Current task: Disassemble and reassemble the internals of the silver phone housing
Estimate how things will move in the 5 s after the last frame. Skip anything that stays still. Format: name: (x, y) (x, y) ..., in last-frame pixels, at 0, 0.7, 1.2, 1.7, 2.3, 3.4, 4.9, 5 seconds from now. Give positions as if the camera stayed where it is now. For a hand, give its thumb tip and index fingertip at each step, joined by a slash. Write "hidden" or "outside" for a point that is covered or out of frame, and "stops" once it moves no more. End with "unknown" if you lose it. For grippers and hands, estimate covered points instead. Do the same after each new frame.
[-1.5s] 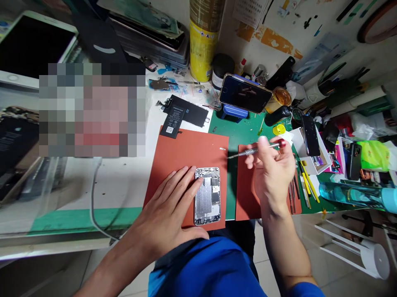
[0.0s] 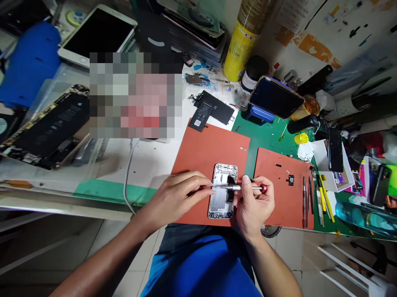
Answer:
silver precision screwdriver with red cap: (241, 187) (241, 190) (241, 190) (242, 192) (241, 191) (241, 191) (242, 164) (241, 164)
left hand: (210, 188)/(209, 188) (210, 187)/(209, 190) (210, 188)/(209, 190) (209, 187)/(210, 191) (210, 186)/(211, 190) (212, 190)/(209, 190) (219, 190)/(220, 171) (220, 191)/(220, 169)
right hand: (246, 176)/(254, 182) (244, 180)/(254, 186) (243, 181)/(254, 187) (242, 184)/(255, 188) (242, 183)/(255, 187) (242, 183)/(253, 186) (239, 161)/(246, 159) (238, 161)/(245, 160)

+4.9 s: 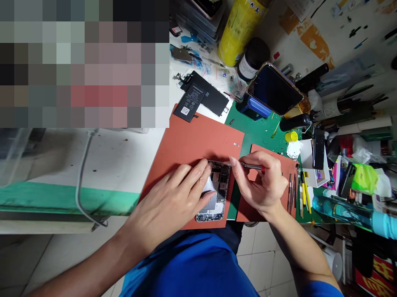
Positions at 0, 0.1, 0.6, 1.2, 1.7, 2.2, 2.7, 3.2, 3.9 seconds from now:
silver precision screwdriver with red cap: (241, 164) (240, 164) (233, 165) (231, 160) (232, 164) (233, 164) (259, 134) (268, 149) (245, 189)
left hand: (209, 191)/(211, 169) (210, 191)/(211, 167) (206, 192)/(206, 177) (211, 192)/(204, 174) (209, 192)/(207, 173) (209, 193)/(206, 174) (210, 192)/(211, 164) (210, 192)/(213, 165) (201, 189)/(202, 187)
right hand: (235, 160)/(245, 159) (235, 160)/(244, 159) (229, 166)/(223, 163) (226, 158)/(220, 158) (227, 161)/(223, 161) (230, 159)/(227, 161) (252, 131)/(261, 129) (263, 144)/(277, 142) (247, 187)/(260, 183)

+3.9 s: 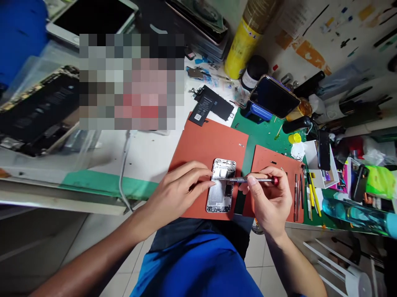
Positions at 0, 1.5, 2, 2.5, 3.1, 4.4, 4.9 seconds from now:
silver precision screwdriver with red cap: (247, 180) (244, 185) (243, 186) (253, 174) (240, 160) (230, 155) (230, 152)
left hand: (210, 181)/(211, 179) (208, 181)/(210, 184) (208, 182)/(208, 187) (211, 186)/(215, 175) (214, 184)/(218, 168) (212, 184)/(211, 175) (211, 184)/(211, 174)
right hand: (249, 178)/(260, 175) (240, 189)/(251, 182) (239, 191)/(248, 184) (247, 178)/(258, 172) (236, 163)/(235, 159) (224, 154)/(223, 155) (224, 151)/(220, 152)

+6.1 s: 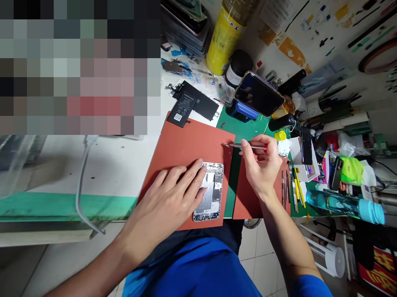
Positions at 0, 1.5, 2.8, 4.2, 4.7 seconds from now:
silver precision screwdriver with red cap: (246, 147) (228, 184) (240, 179) (218, 163) (219, 164)
left hand: (199, 190)/(206, 169) (194, 187)/(195, 190) (199, 191)/(202, 180) (198, 193)/(195, 189) (198, 192)/(198, 187)
right hand: (244, 144)/(252, 142) (228, 183)/(238, 179) (237, 183)/(242, 174) (212, 161)/(204, 161) (213, 164)/(206, 161)

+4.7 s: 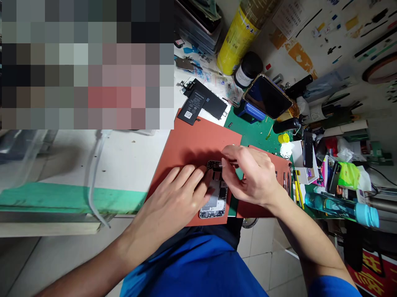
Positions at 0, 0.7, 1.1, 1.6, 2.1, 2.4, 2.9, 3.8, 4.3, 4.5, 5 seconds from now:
silver precision screwdriver with red cap: (231, 163) (240, 163) (253, 150) (246, 170) (237, 179) (237, 179) (238, 180) (237, 167) (227, 162) (227, 163) (225, 172)
left hand: (205, 190)/(205, 184) (206, 189)/(206, 178) (206, 188)/(211, 176) (200, 180)/(202, 178) (199, 182)/(202, 185) (199, 183)/(203, 186) (202, 185)/(205, 186) (209, 197)/(211, 192) (213, 197)/(212, 192) (211, 204)/(206, 201) outside
right hand: (225, 162)/(219, 159) (235, 156)/(234, 156) (252, 148)/(259, 147) (246, 167)/(254, 165) (237, 177)/(246, 175) (237, 180)/(246, 175) (236, 184)/(245, 176) (232, 171)/(231, 166) (219, 161)/(217, 163) (220, 162)/(220, 162) (216, 168)/(215, 164)

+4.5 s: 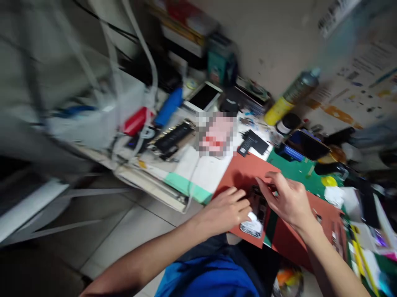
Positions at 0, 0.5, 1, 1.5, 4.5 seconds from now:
silver precision screwdriver with red cap: (268, 184) (266, 190) (268, 193) (267, 191) hidden
bunch of white and black cables: (133, 83) (133, 83) (133, 83) outside (101, 74)
left hand: (250, 217)/(247, 213) (162, 112)/(160, 105) (169, 103)/(168, 93) (153, 78)/(157, 67) (131, 162)/(120, 155)

